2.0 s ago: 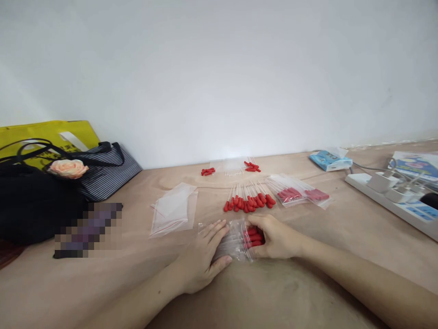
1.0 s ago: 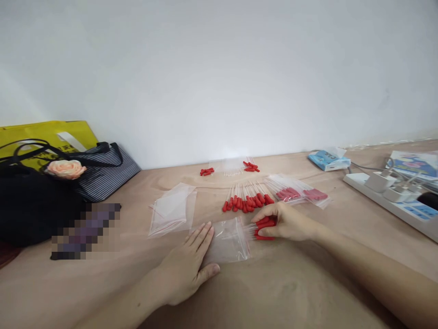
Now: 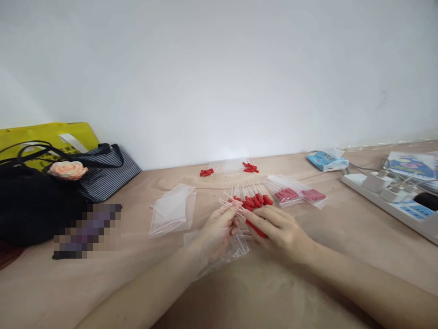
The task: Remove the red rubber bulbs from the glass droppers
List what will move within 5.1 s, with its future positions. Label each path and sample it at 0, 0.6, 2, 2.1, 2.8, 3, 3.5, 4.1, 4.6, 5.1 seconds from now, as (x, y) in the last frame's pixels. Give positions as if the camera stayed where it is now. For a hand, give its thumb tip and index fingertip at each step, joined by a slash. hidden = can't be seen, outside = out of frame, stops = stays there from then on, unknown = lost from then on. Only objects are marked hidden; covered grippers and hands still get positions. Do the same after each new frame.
clear zip bag: (218, 250) (218, 250) (218, 250) (218, 250) (218, 250) (218, 250) (215, 246) (198, 242) (168, 212) (170, 211)
bunch of red-bulb glass droppers: (241, 214) (216, 197) stops
bunch of red-bulb glass droppers: (259, 234) (261, 231) (271, 225) (287, 220) (221, 198) (220, 197) (219, 203) (219, 198) stops
clear zip bag: (309, 194) (309, 194) (309, 194) (309, 194) (309, 194) (309, 194) (309, 194) (309, 194) (303, 189) (282, 204)
left hand: (242, 203)/(245, 212) (225, 191)/(218, 194) (216, 195)/(210, 197) (213, 191)/(208, 194) (229, 192)/(224, 196) (225, 191)/(222, 192) (225, 192)/(221, 194) (202, 214)/(198, 198) (174, 205)/(171, 195) (175, 203)/(176, 197)
right hand: (254, 226)/(239, 213) (253, 234)/(253, 227) (276, 232)/(272, 234) (283, 223)/(282, 224) (244, 220)/(251, 223) (246, 230)/(249, 232) (242, 244)/(242, 231) (247, 237)/(241, 228) (292, 198)/(291, 188) unknown

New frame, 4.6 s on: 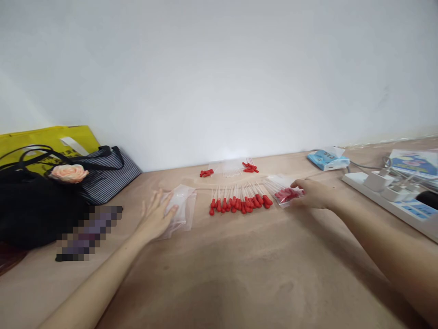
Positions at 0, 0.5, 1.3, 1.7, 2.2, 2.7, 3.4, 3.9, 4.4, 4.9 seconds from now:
clear zip bag: (303, 189) (283, 204) (219, 252) (228, 258) (226, 262) (224, 261) (224, 262) (223, 262) (222, 263) (221, 253)
bunch of red-bulb glass droppers: hidden hidden (226, 235) (230, 236) (234, 247) (234, 248) (234, 248) (232, 248) (232, 244) (230, 239)
bunch of red-bulb glass droppers: hidden hidden (227, 242) (231, 252) (232, 255) (233, 254) (233, 255) (232, 254) (232, 250) (231, 246)
left hand: (174, 207)/(171, 197) (175, 205)/(176, 199) (216, 244)/(212, 231) (225, 239)/(228, 230) (243, 234)/(249, 239) (239, 236)/(241, 239) (241, 236)/(242, 239) (240, 232)/(240, 239) (241, 231)/(242, 239) (236, 228)/(242, 232)

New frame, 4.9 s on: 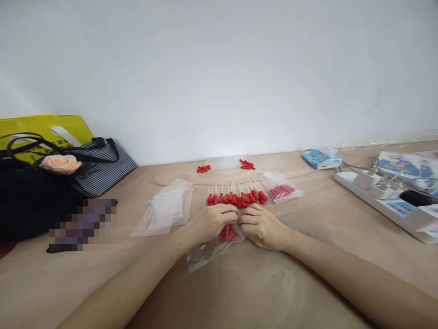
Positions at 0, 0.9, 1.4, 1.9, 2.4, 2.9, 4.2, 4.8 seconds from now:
clear zip bag: (216, 244) (224, 232) (225, 226) (223, 227) (224, 230) (224, 234) (217, 234) (223, 232)
bunch of red-bulb glass droppers: (226, 231) (227, 223) (229, 220) (228, 221) (234, 223) (236, 223) (265, 187) (266, 191)
bunch of red-bulb glass droppers: (226, 239) (229, 235) (228, 230) (227, 229) (230, 231) (230, 231) (228, 227) (231, 230)
left hand: (232, 221)/(237, 226) (229, 239)/(232, 219) (230, 234)/(231, 214) (231, 232)/(227, 218) (232, 239)/(226, 221) (231, 239)/(225, 225) (221, 230)/(220, 214) (225, 234)/(229, 225)
right hand: (243, 230)/(244, 236) (235, 229)/(241, 220) (237, 238)/(231, 212) (237, 237)/(230, 221) (237, 247)/(235, 228) (239, 239)/(235, 227) (268, 193)/(263, 186) (243, 221)/(240, 223)

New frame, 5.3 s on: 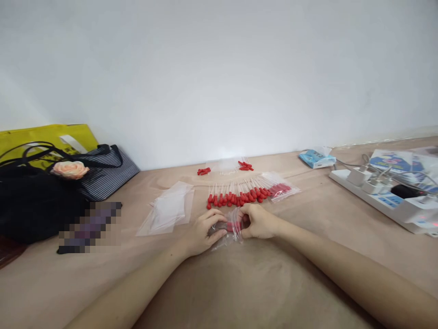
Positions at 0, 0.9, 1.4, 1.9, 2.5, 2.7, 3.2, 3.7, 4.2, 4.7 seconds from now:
clear zip bag: (226, 228) (227, 229) (217, 238) (218, 232) (221, 230) (227, 228) (232, 230) (222, 241) (197, 219) (154, 216)
bunch of red-bulb glass droppers: (232, 225) (259, 191) (217, 207) (204, 199) stops
left hand: (225, 231)/(229, 224) (225, 232)/(228, 223) (223, 196)/(222, 205) (213, 197)/(205, 195) (210, 200)/(207, 202) (225, 227)/(227, 214) (232, 246)/(229, 217) (222, 226)/(220, 212) (200, 210)/(193, 212) (156, 202)/(141, 194)
right hand: (241, 236)/(240, 228) (268, 190)/(270, 186) (234, 227)/(226, 221) (237, 217)/(246, 222) (235, 226)/(244, 228) (235, 227)/(243, 228) (241, 230)/(244, 217) (237, 246)/(226, 239) (250, 196)/(247, 199) (274, 190)/(284, 193)

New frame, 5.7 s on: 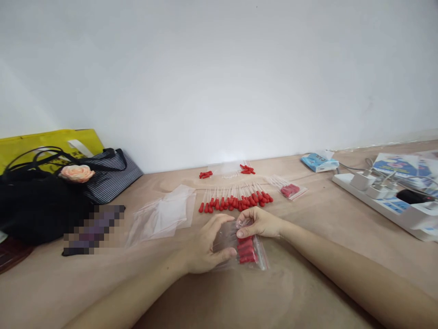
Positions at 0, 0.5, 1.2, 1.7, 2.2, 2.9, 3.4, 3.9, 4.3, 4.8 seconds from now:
clear zip bag: (241, 248) (236, 242) (228, 253) stops
bunch of red-bulb glass droppers: (243, 249) (236, 241) (237, 249) stops
left hand: (235, 252)/(236, 223) (233, 247)/(237, 227) (245, 232)/(251, 235) (246, 231)/(248, 235) (247, 232)/(247, 237) (247, 232)/(247, 235) (242, 228)/(244, 234) (245, 229)/(246, 235) (241, 226)/(244, 232) (243, 231)/(239, 240)
right hand: (238, 239)/(238, 229) (250, 240)/(249, 224) (250, 243)/(251, 226) (253, 241)/(249, 225) (252, 241)/(248, 224) (255, 240)/(248, 223) (254, 240)/(251, 233) (253, 240)/(251, 232) (250, 238)/(246, 235) (251, 240)/(255, 245)

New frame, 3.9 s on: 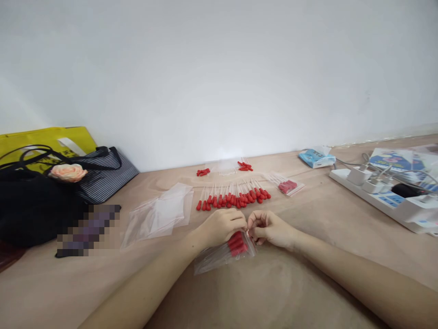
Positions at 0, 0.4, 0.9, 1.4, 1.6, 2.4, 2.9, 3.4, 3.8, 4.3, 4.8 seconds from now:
clear zip bag: (225, 250) (224, 249) (224, 252) (229, 248) (231, 244) (234, 238) stops
bunch of red-bulb glass droppers: (233, 245) (232, 243) (232, 246) (234, 241) (234, 241) (234, 236) (234, 235) (237, 234) (242, 232) (249, 227) (256, 220)
left hand: (243, 226)/(244, 232) (239, 224)/(241, 229) (241, 228)/(237, 237) (236, 242)/(240, 221) (233, 265)/(234, 225) (231, 250)/(236, 227) stops
right hand: (251, 237)/(249, 229) (248, 235)/(243, 232) (248, 237)/(252, 242) (255, 234)/(251, 238) (249, 231)/(246, 236) (247, 245)/(239, 234) (247, 249)/(246, 238) (246, 246)/(246, 239) (246, 244)/(249, 237) (251, 243)/(252, 233) (255, 220)/(256, 218)

